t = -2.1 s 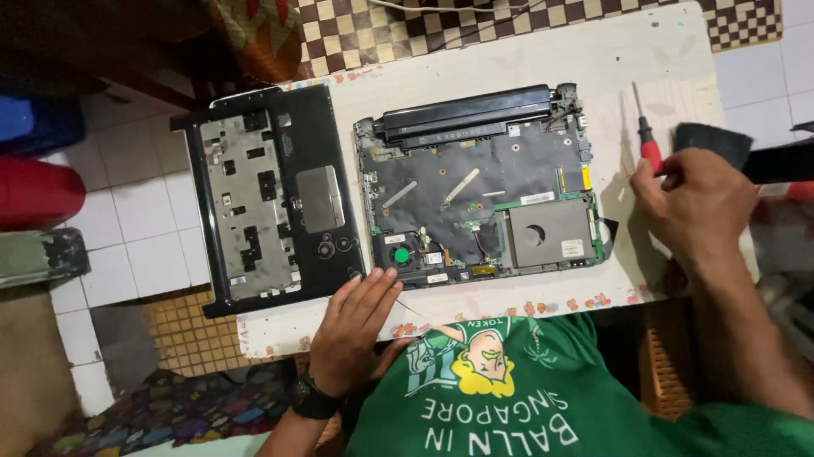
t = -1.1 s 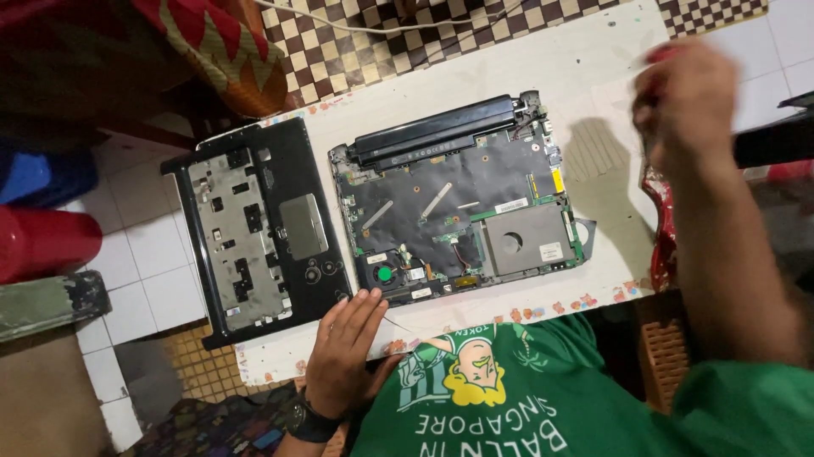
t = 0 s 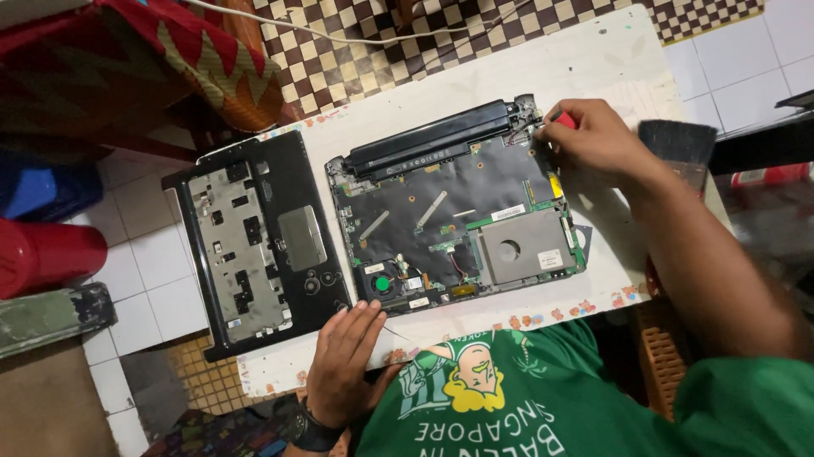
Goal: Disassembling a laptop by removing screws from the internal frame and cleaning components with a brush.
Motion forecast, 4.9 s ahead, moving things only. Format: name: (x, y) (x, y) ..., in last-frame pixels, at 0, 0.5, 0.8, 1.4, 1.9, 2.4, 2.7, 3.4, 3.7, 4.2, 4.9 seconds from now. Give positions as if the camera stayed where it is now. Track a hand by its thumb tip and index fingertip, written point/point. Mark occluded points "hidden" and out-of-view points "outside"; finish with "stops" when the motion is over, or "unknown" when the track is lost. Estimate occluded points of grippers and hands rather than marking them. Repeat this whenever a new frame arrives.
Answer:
red-handled screwdriver: (563, 122) (556, 114) (556, 108) (558, 107) (581, 143) (567, 92) (550, 91) (561, 81) (625, 62) (635, 72) (654, 65)
open laptop base with motherboard: (452, 211) (453, 209) (453, 207) (452, 209) (457, 200) (454, 172) (449, 168) (453, 177) (453, 210) (447, 213) (447, 217)
left hand: (402, 360)/(384, 315) (405, 365)/(385, 316) (404, 361)/(379, 312) (412, 314)/(392, 263) (358, 300)/(391, 256) (352, 270)/(369, 233) (336, 270)/(361, 223) (343, 276)/(368, 235) (367, 281)/(398, 256) (382, 298)/(404, 266) (412, 314)/(403, 265)
right hand: (542, 130)/(543, 140) (526, 117)/(532, 135) (527, 111)/(534, 129) (527, 111)/(545, 128) (530, 87)/(573, 110) (549, 105)/(545, 106) (553, 92)/(533, 99) (558, 90)/(555, 97) (608, 74)/(619, 81) (608, 83)/(616, 84) (626, 74)/(631, 72)

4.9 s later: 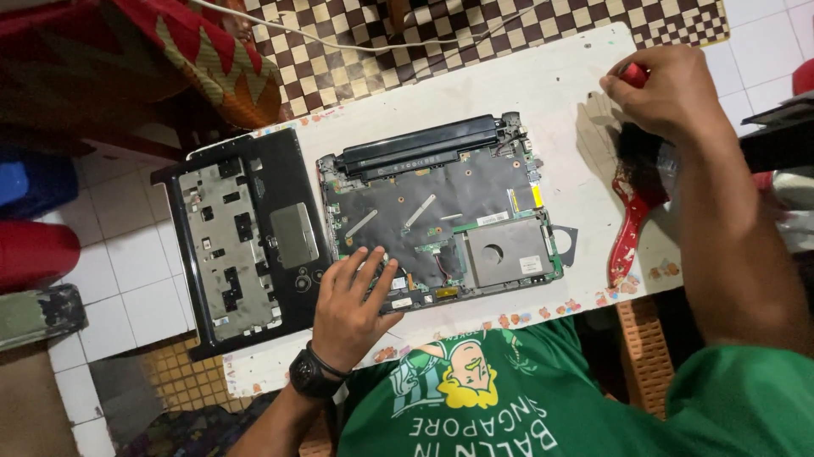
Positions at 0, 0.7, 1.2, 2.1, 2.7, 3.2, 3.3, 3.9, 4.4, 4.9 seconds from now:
red-handled screwdriver: (633, 77) (584, 111) (517, 145) (442, 193) (374, 177) (329, 176) (326, 175) (328, 181) (323, 191) (320, 202)
left hand: (402, 312)/(395, 262) (402, 304)/(393, 259) (402, 305)/(394, 264) (434, 312)/(402, 265) (341, 242)/(336, 219) (337, 209)/(336, 209) (335, 205)/(331, 208) (344, 209)/(339, 197) (345, 212)/(341, 199) (346, 215)/(337, 213)
right hand: (608, 85)/(612, 84) (545, 102)/(538, 106) (489, 149)/(480, 144) (423, 175)/(417, 177) (358, 181)/(370, 182) (313, 182)/(324, 179) (308, 183)/(320, 177) (314, 195)/(322, 184) (313, 204)/(319, 192) (312, 219)/(312, 200)

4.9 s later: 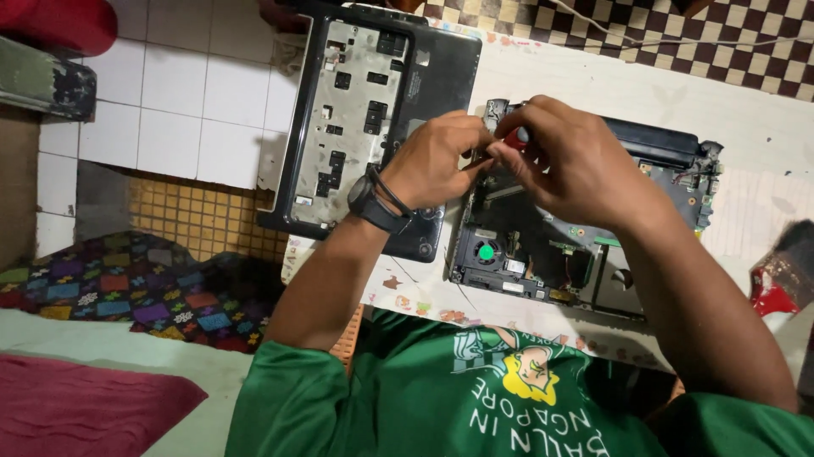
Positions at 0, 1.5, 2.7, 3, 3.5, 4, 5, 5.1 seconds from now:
red-handled screwdriver: (514, 141) (497, 143) (518, 142) (518, 147) (517, 141) (519, 142) stops
left hand: (498, 165)/(489, 157) (505, 169)/(490, 153) (508, 164)/(485, 157) (499, 161)/(501, 153) stops
right hand: (496, 155)/(500, 134) (495, 149)/(488, 127) (489, 163)/(514, 118) (513, 163)/(490, 114) (501, 159)/(498, 107) (494, 159)/(519, 116) (503, 150)/(512, 133) (507, 147)/(513, 132)

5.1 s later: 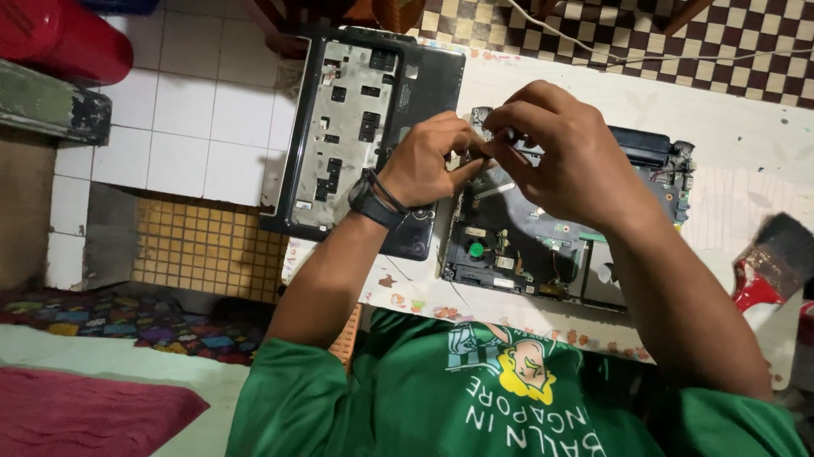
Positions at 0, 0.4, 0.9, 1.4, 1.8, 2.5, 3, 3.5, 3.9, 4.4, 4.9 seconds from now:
red-handled screwdriver: (501, 138) (504, 137) (615, 146) outside (794, 205) (767, 210) (766, 213) (788, 214) (742, 225) stops
left hand: (493, 167)/(484, 152) (494, 165)/(488, 150) (486, 156)/(493, 144) (499, 155)/(501, 145) (497, 156)/(495, 149) (496, 159)/(495, 152) (497, 160)/(495, 153) (495, 159)/(493, 153) (495, 163)/(492, 152) (503, 191)/(500, 148) (502, 180)/(499, 150)
right hand: (486, 144)/(490, 131) (490, 144)/(493, 127) (613, 136)/(642, 126) outside (794, 206)/(811, 213) (756, 214)/(760, 170) (751, 221)/(758, 167) (777, 224)/(781, 167) (725, 240)/(734, 184) (718, 234)/(726, 196) (717, 215)/(717, 199)

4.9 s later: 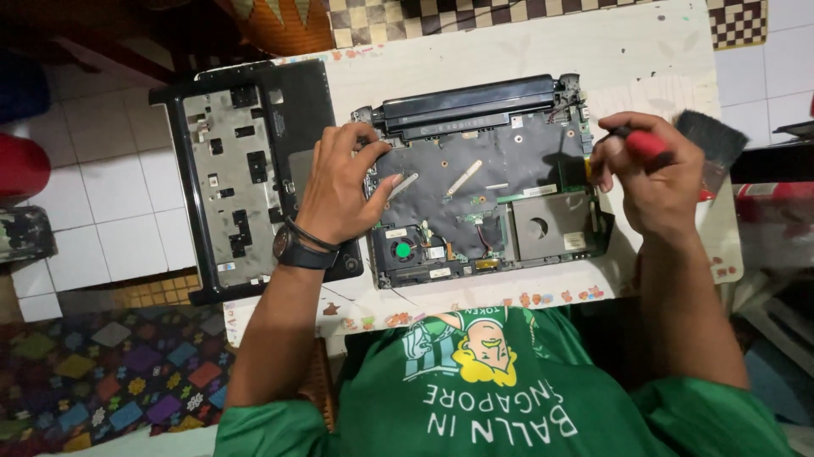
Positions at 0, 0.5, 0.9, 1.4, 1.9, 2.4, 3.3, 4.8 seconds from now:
red-handled screwdriver: (632, 140) (642, 84) (628, 84) (629, 84) (630, 84) (630, 74) (618, 73) (615, 80)
right hand: (607, 144)/(605, 127) (621, 83)/(620, 87) (607, 82)/(609, 89) (607, 83)/(608, 89) (606, 86)/(610, 82) (631, 49)/(649, 59) (612, 51)/(625, 70) (618, 37)/(634, 43)

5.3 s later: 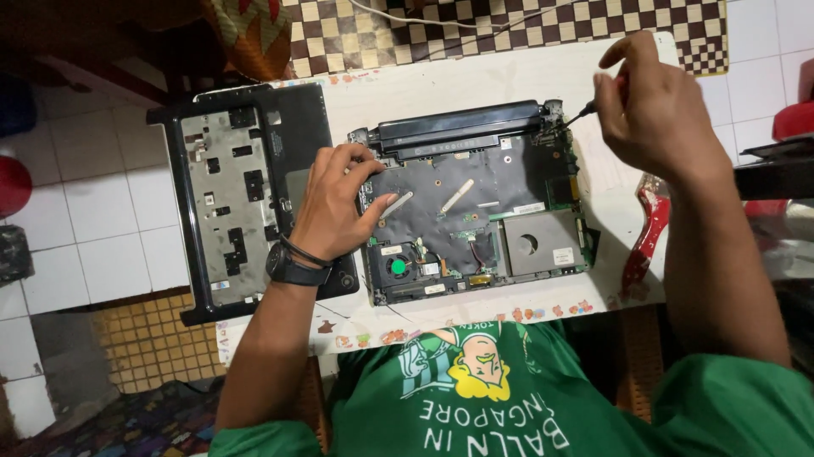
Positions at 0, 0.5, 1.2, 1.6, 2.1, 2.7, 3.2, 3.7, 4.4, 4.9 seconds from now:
red-handled screwdriver: (595, 105) (606, 104) (600, 115) (610, 106) (610, 108) (619, 111) (681, 102) (652, 146) (647, 144) (665, 139)
tiny dark screw: hidden hidden hidden hidden hidden hidden (615, 102) (615, 112) (623, 117) (630, 100)
right hand: (598, 80)/(611, 62) (615, 102)/(616, 72) (616, 79)/(617, 48) (585, 83)/(612, 57) (578, 91)/(609, 69) (613, 119)/(611, 100) (676, 102)/(680, 97) (644, 153)/(633, 116) (639, 150)/(623, 122) (661, 145)/(643, 102)

